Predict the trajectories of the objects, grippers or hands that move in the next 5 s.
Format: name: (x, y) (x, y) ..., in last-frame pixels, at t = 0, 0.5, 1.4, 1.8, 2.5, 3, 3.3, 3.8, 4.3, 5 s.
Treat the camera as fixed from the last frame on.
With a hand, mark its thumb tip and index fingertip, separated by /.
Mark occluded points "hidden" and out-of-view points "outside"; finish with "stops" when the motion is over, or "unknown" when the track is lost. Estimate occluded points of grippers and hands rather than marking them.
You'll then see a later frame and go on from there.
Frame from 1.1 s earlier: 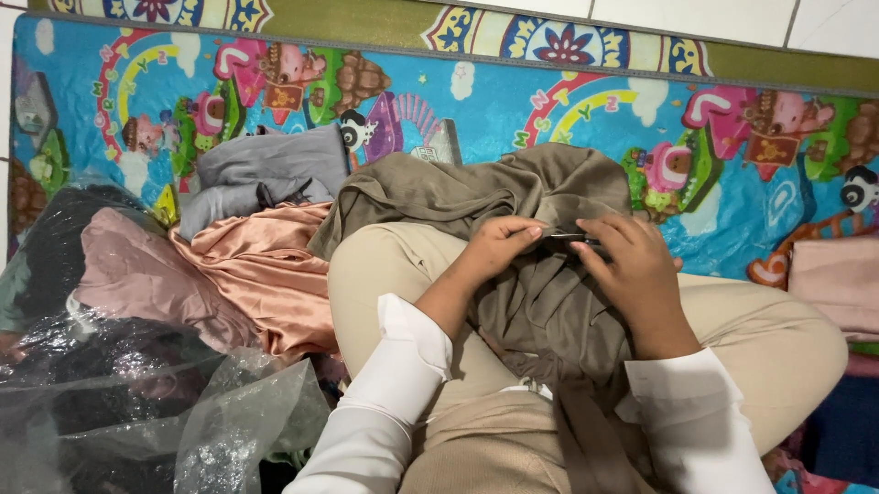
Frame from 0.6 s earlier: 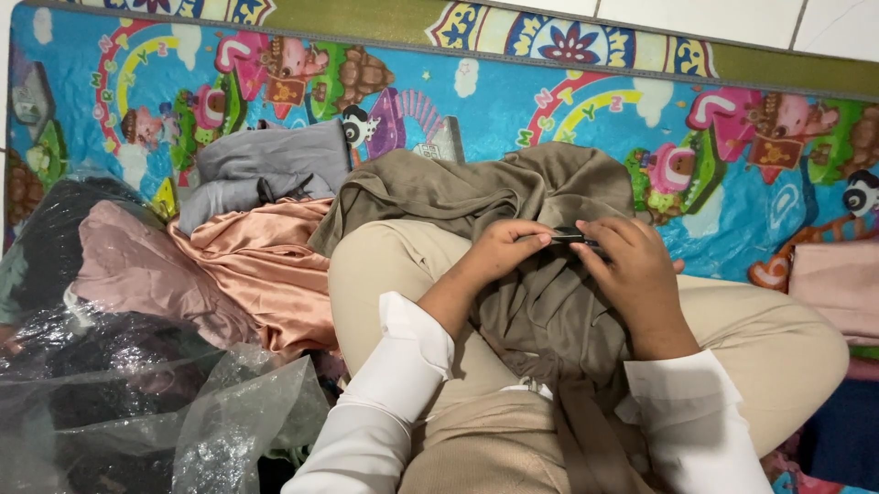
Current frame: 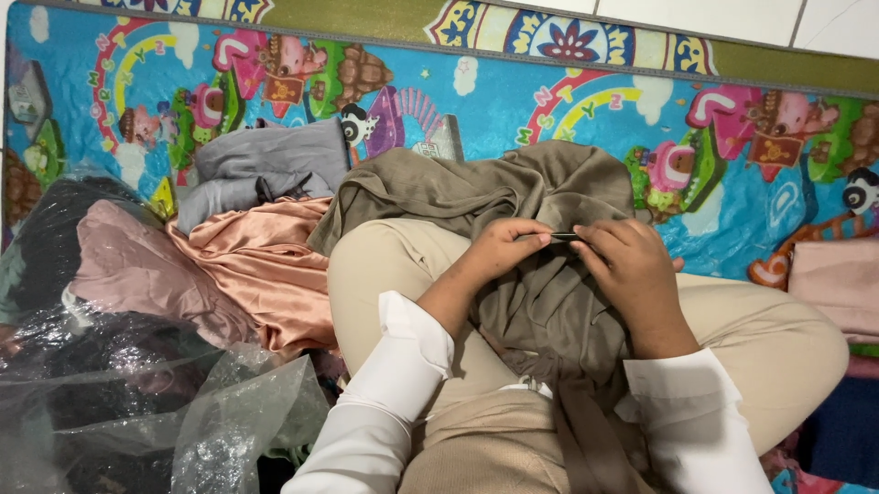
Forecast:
black thread snips: (567, 236) (583, 239) (573, 233) (573, 233) (572, 234) (569, 233) (580, 237) (613, 225) (580, 229) (571, 229)
right hand: (578, 242)/(578, 231) (577, 252)/(582, 231) (580, 243)/(583, 224) (581, 242)/(584, 227) (580, 241)/(582, 226) (579, 240)/(581, 231) (573, 247)/(578, 228) (598, 231)/(616, 216) (579, 239)/(583, 218) (583, 238)/(581, 225)

